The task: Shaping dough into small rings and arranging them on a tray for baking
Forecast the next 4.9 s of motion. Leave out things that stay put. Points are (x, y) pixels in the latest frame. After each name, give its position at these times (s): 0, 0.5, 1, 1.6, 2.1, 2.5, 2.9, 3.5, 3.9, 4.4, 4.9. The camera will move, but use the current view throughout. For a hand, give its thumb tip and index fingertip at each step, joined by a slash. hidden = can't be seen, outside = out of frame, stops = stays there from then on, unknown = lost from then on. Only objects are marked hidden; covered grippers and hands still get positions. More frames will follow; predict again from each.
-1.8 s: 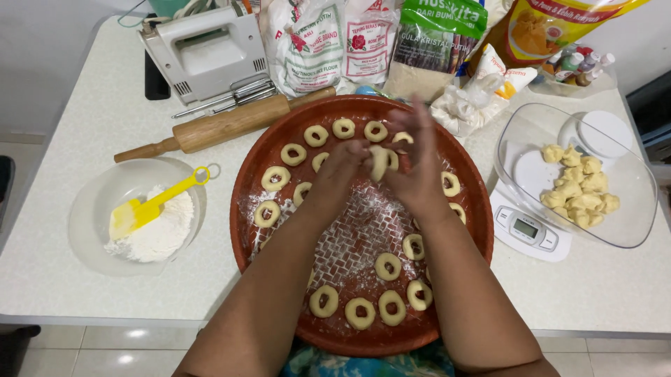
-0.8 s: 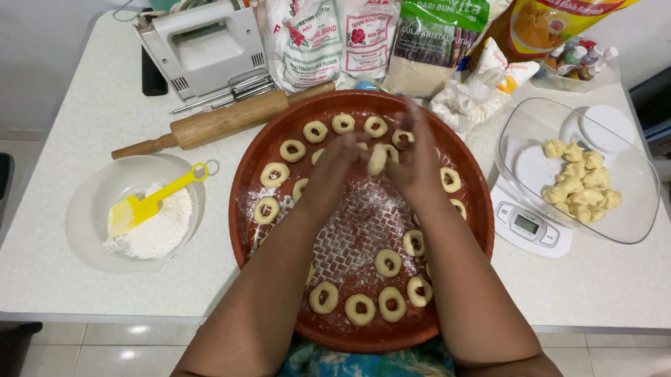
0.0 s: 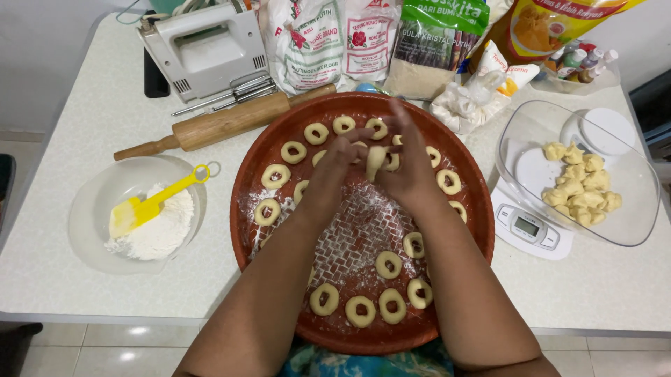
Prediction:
pale dough ring: (374, 162) (370, 158) (380, 161) (373, 155) (374, 161) (368, 163) (361, 159) (373, 162) stops
left hand: (350, 143)/(378, 158) (372, 156)/(379, 158) (384, 175)/(381, 163) (369, 155)/(372, 139) (376, 169)/(363, 138) (368, 152)/(364, 136) (363, 148)/(355, 130) (375, 161)/(365, 129) (377, 167)/(364, 142) (370, 156)/(369, 137) (365, 149)/(363, 135)
right hand: (367, 169)/(401, 103) (370, 160)/(386, 119) (377, 161)/(381, 150) (387, 148)/(383, 138) (374, 152)/(372, 135) (370, 161)/(366, 141) (367, 165)/(365, 145) (374, 157)/(370, 139) (380, 155)/(378, 141) (381, 145)/(375, 132) (373, 163)/(370, 138)

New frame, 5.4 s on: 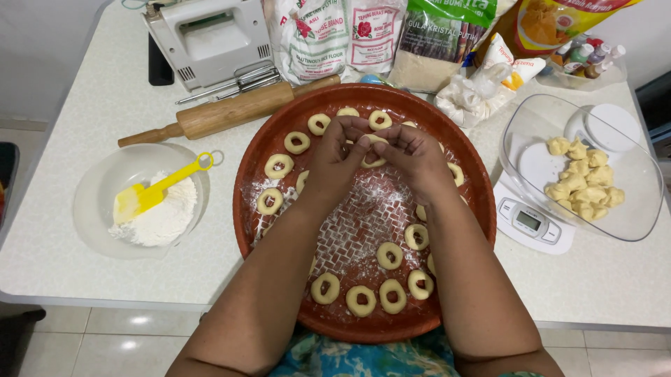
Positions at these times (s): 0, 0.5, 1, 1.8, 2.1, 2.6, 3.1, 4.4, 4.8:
pale dough ring: (373, 150) (335, 194) (310, 220) (319, 219) (323, 219) (323, 219) (323, 219) hidden hidden
small lump of pale dough: (558, 146) (558, 146) (558, 146) (558, 146) (558, 146) (559, 153) (616, 89) (365, 141) (377, 141)
left hand: (367, 138)/(365, 124) (281, 109)/(262, 89) (258, 118)/(236, 98) (318, 117)/(307, 97) (321, 121)/(311, 105) (321, 123)/(313, 108) (329, 123)/(322, 108) (364, 147)/(357, 125) (376, 148)/(370, 133)
right hand: (374, 148)/(373, 135) (334, 193)/(329, 184) (306, 217)/(305, 210) (540, 105)/(537, 98) (618, 144)/(601, 129) (558, 157)/(563, 150) (608, 92)/(633, 80) (376, 146)/(375, 135) (377, 142)/(372, 132)

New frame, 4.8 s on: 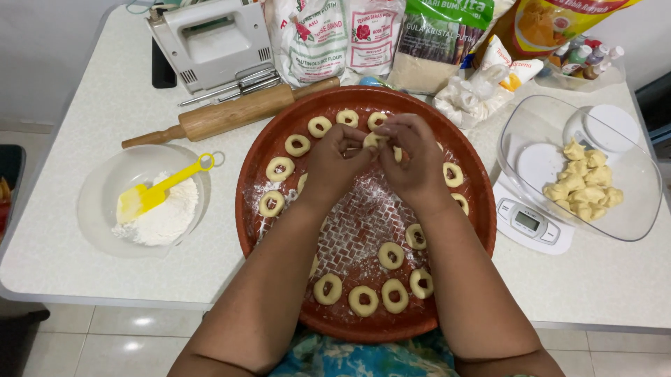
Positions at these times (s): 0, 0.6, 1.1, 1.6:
small lump of pale dough: (373, 140) (369, 144) (362, 141) (358, 138)
left hand: (372, 147)/(367, 133) (374, 148)/(369, 134) (356, 141)/(366, 127) (357, 143)/(352, 131)
right hand: (374, 142)/(368, 131) (378, 143)/(382, 128) (373, 149)/(370, 144) (365, 146)/(369, 128)

